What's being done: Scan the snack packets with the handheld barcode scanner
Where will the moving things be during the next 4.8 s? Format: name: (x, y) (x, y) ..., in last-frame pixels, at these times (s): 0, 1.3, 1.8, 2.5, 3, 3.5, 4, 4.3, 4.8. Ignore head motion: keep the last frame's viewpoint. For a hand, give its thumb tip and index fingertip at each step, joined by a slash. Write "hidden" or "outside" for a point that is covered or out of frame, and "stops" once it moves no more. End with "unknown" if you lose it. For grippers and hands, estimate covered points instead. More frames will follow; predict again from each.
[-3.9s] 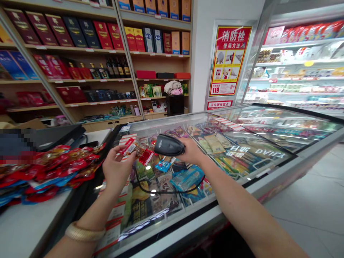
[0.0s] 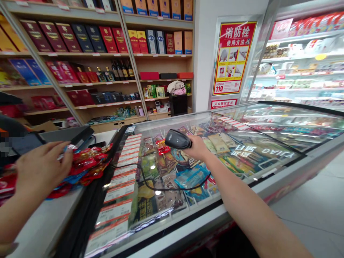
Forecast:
black handheld barcode scanner: (178, 140) (173, 148) (171, 153) (169, 159) (161, 164) (158, 165) stops
red snack packet: (162, 147) (134, 147) (130, 153) (34, 158) hidden hidden hidden hidden hidden
right hand: (181, 149)/(181, 145) (177, 156)/(176, 151) (176, 160)/(174, 155) (176, 165)/(176, 161) (171, 170)/(166, 161) (167, 177)/(161, 156) (144, 182)/(142, 183) (132, 171)/(127, 164) (60, 142)/(62, 134)

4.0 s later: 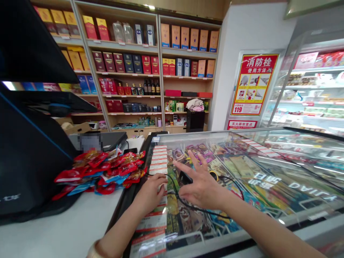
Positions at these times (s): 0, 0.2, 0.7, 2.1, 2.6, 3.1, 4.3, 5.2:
right hand: (182, 193)/(180, 194) (173, 180)/(169, 173) (115, 143)/(117, 137) outside (118, 245)/(126, 239) outside outside (195, 189)/(190, 167)

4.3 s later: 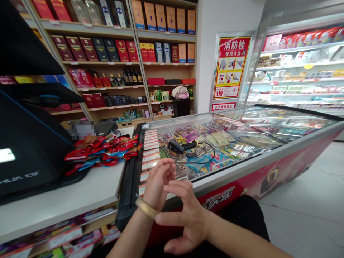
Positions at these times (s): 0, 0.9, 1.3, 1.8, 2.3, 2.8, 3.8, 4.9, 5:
black handheld barcode scanner: (177, 147) (177, 147) (177, 147) (180, 139) (186, 135) (183, 145) (193, 132) (190, 135) (190, 135)
red snack packet: hidden hidden (126, 139) (139, 133) (153, 137) (155, 137) (183, 154) stops
left hand: (171, 165)/(171, 163) (135, 152)/(134, 148) (132, 150)/(134, 152) (135, 135)/(136, 135) (156, 141)/(150, 139) (153, 139)/(148, 140) (176, 155)/(176, 149) (134, 143)/(130, 142) (131, 141)/(128, 140)
right hand: (160, 245)/(154, 215) (179, 152)/(174, 137) (188, 152)/(180, 144) (186, 145)/(182, 138) (190, 140)/(188, 135) (187, 148)/(184, 143) (195, 137)/(195, 134) (193, 140)/(191, 136) (193, 140)/(191, 136)

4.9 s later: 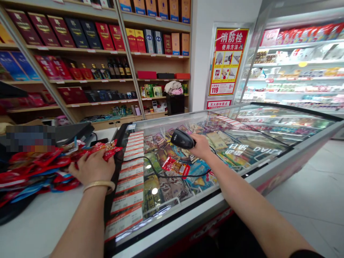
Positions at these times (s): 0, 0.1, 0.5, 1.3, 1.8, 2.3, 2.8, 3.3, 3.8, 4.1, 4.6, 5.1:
black handheld barcode scanner: (183, 140) (183, 140) (182, 140) (175, 152) (182, 141) (184, 138) (185, 137) (186, 137) (184, 140) (178, 147) (178, 147) (204, 126)
red snack packet: (105, 150) (105, 150) (113, 145) (139, 150) (158, 156) (174, 162) (185, 161) stops
red snack packet: hidden hidden hidden hidden (126, 150) (126, 150) (126, 150) (128, 148) (139, 142) (143, 139) (145, 139) (173, 153)
left hand: (109, 154)/(105, 152) (103, 152)/(100, 149) (100, 148)/(101, 149) (133, 146)/(132, 154) (160, 159)/(163, 154) (179, 170)/(180, 158) (140, 151)/(140, 143) (126, 152)/(128, 157) (135, 144)/(134, 145) (143, 146)/(138, 147) (147, 146)/(140, 148) (166, 160)/(172, 160)
right hand: (186, 147)/(185, 142) (186, 147)/(185, 142) (186, 147)/(185, 142) (179, 158)/(177, 152) (184, 148)/(184, 143) (187, 145)/(186, 141) (187, 144)/(187, 140) (188, 144)/(188, 140) (185, 146)/(186, 143) (180, 154)/(180, 147) (179, 154)/(180, 146) (204, 134)/(207, 131)

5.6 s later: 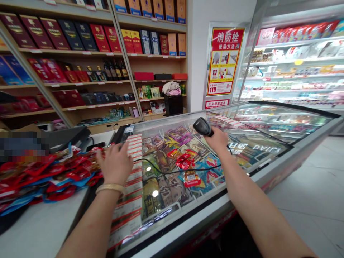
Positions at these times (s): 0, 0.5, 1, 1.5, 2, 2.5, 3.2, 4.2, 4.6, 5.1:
black handheld barcode scanner: (203, 127) (200, 129) (192, 132) (178, 149) (176, 154) (190, 135) (190, 136) (181, 146) (175, 154) (185, 141)
red snack packet: hidden (100, 157) (119, 156) (147, 154) (147, 155) (164, 158) (169, 162) stops
blue snack packet: hidden hidden hidden hidden hidden hidden hidden (142, 154) (146, 154) (158, 153)
left hand: (130, 157)/(133, 148) (108, 162)/(99, 166) unknown
right hand: (204, 135)/(206, 132) (203, 136)/(204, 133) (195, 140)/(195, 136) (182, 154)/(180, 147) (182, 157)/(178, 152) (192, 142)/(192, 138) (193, 143)/(192, 138) (184, 152)/(183, 147) (180, 159)/(176, 151) (187, 147)/(187, 143)

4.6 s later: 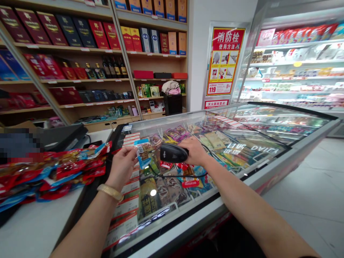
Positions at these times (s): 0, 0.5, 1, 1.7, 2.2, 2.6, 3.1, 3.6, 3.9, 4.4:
black handheld barcode scanner: (174, 153) (183, 140) (190, 133) (189, 135) (175, 151) (175, 150) (195, 130) (192, 132) (190, 133) (186, 137)
blue snack packet: (143, 153) (156, 152) (175, 149) stops
blue snack packet: hidden (96, 152) (99, 150) (120, 136) (142, 145) (144, 146) (171, 149) (169, 150) stops
red snack packet: hidden (119, 156) (119, 156) (119, 156) (119, 156) (119, 156) (119, 156) (120, 154) (123, 150) (130, 146)
left hand: (141, 147)/(134, 151) (155, 153)/(156, 154) (132, 151)/(129, 143) (127, 143)/(108, 131) (145, 152)/(141, 137) (146, 154)/(144, 139) (171, 167)/(176, 149) (136, 156)/(132, 156) (135, 156)/(132, 155) (134, 147)/(128, 142)
right hand: (178, 158)/(175, 151) (186, 147)/(186, 143) (191, 141)/(193, 138) (189, 141)/(191, 139) (179, 155)/(177, 149) (180, 154)/(177, 148) (197, 137)/(197, 135) (194, 139)/(195, 136) (191, 141)/(193, 138) (186, 144)/(189, 142)

